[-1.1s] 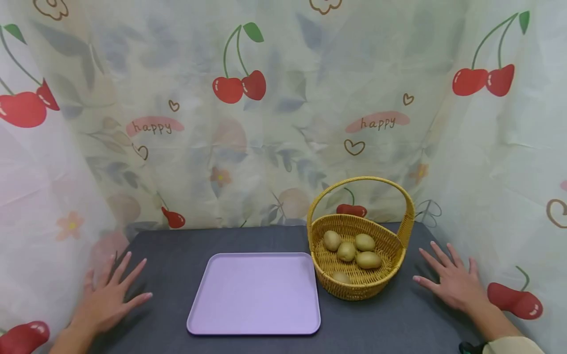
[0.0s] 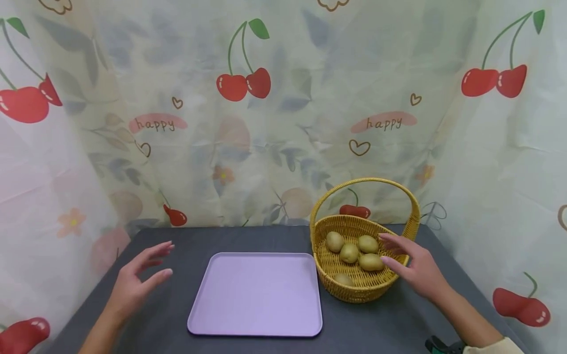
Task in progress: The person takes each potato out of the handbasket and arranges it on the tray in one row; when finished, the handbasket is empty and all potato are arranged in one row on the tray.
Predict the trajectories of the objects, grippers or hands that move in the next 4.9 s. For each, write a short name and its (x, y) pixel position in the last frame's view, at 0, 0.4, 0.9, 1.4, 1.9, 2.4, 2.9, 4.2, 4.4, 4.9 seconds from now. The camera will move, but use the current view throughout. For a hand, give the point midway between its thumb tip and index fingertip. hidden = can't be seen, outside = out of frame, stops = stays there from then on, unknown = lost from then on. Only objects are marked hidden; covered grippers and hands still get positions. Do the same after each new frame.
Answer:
yellow-brown potato: (349, 253) (349, 253) (349, 253) (349, 253) (349, 247) (349, 241) (327, 247) (234, 282) (225, 284) (210, 289)
left hand: (177, 254) (196, 260) (205, 281) (205, 289) (204, 294) stops
right hand: (377, 244) (355, 225) (341, 233) (341, 243) (342, 239) (341, 238) (322, 244) (234, 277) (224, 279) (211, 280)

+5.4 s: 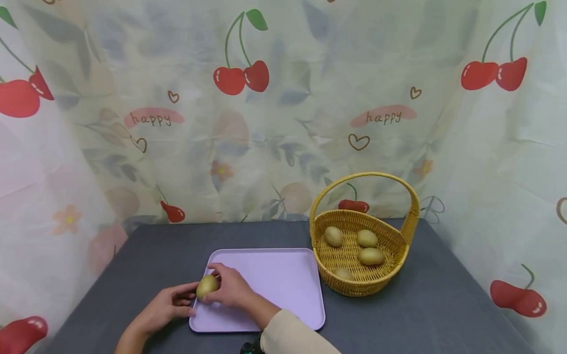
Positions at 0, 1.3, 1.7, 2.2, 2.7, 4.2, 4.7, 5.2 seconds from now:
yellow-brown potato: (333, 236) (333, 236) (333, 236) (333, 236) (333, 236) (333, 240) (334, 241) (307, 250)
right hand: (209, 279) (232, 274) (258, 268) (302, 246) (330, 231) (327, 239) (326, 238) (302, 248)

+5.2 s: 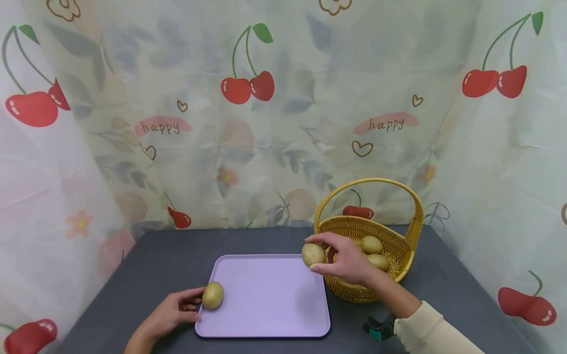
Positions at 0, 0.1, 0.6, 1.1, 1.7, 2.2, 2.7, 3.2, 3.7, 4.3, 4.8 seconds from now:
yellow-brown potato: (313, 255) (306, 256) (269, 265) (242, 284) (233, 294) stops
right hand: (308, 252) (300, 253) (265, 261) (239, 278) (230, 287) (230, 289) (233, 286) (262, 281) (306, 251) (338, 251) (334, 272)

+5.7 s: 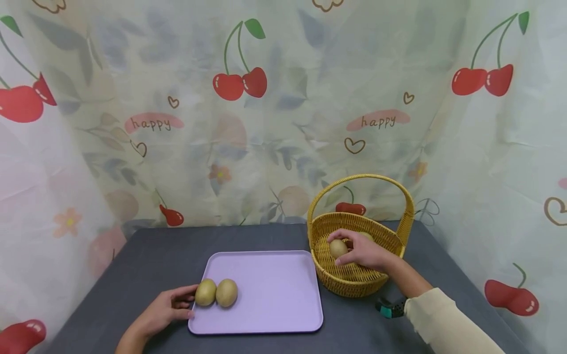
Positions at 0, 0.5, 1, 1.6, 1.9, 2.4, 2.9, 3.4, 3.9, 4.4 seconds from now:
small yellow-brown potato: (338, 249) (306, 245) (266, 264) (250, 287) (246, 290) stops
right hand: (329, 249) (299, 243) (261, 263) (246, 281) (243, 284) (245, 282) (265, 269) (307, 239) (339, 221) (345, 231)

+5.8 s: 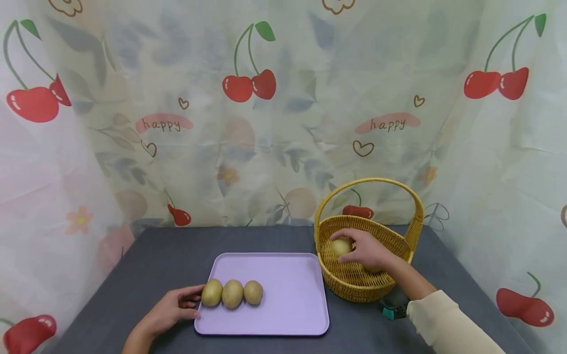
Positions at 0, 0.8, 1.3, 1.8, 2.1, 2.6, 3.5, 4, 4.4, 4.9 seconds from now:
yellow-brown potato: (342, 248) (294, 271) (277, 285) (273, 291) stops
right hand: (333, 248) (288, 268) (271, 279) (269, 287) (268, 288) (268, 288) (276, 278) (313, 252) (337, 240) (352, 249)

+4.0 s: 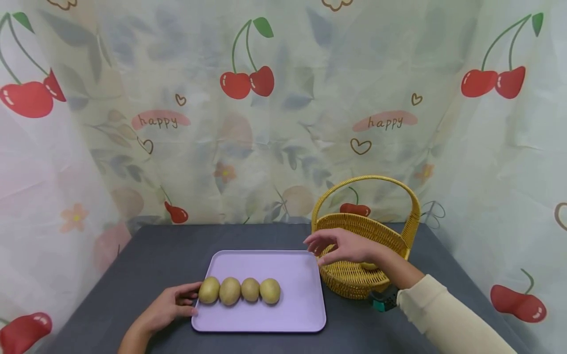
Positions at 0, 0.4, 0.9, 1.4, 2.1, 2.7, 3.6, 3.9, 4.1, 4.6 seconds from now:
yellow-brown potato: (370, 264) (370, 264) (370, 264) (369, 259) (358, 263) (329, 250) (293, 285) stops
right hand: (310, 250) (334, 237) (350, 247) (356, 261) (350, 262) (325, 247) (289, 280) stops

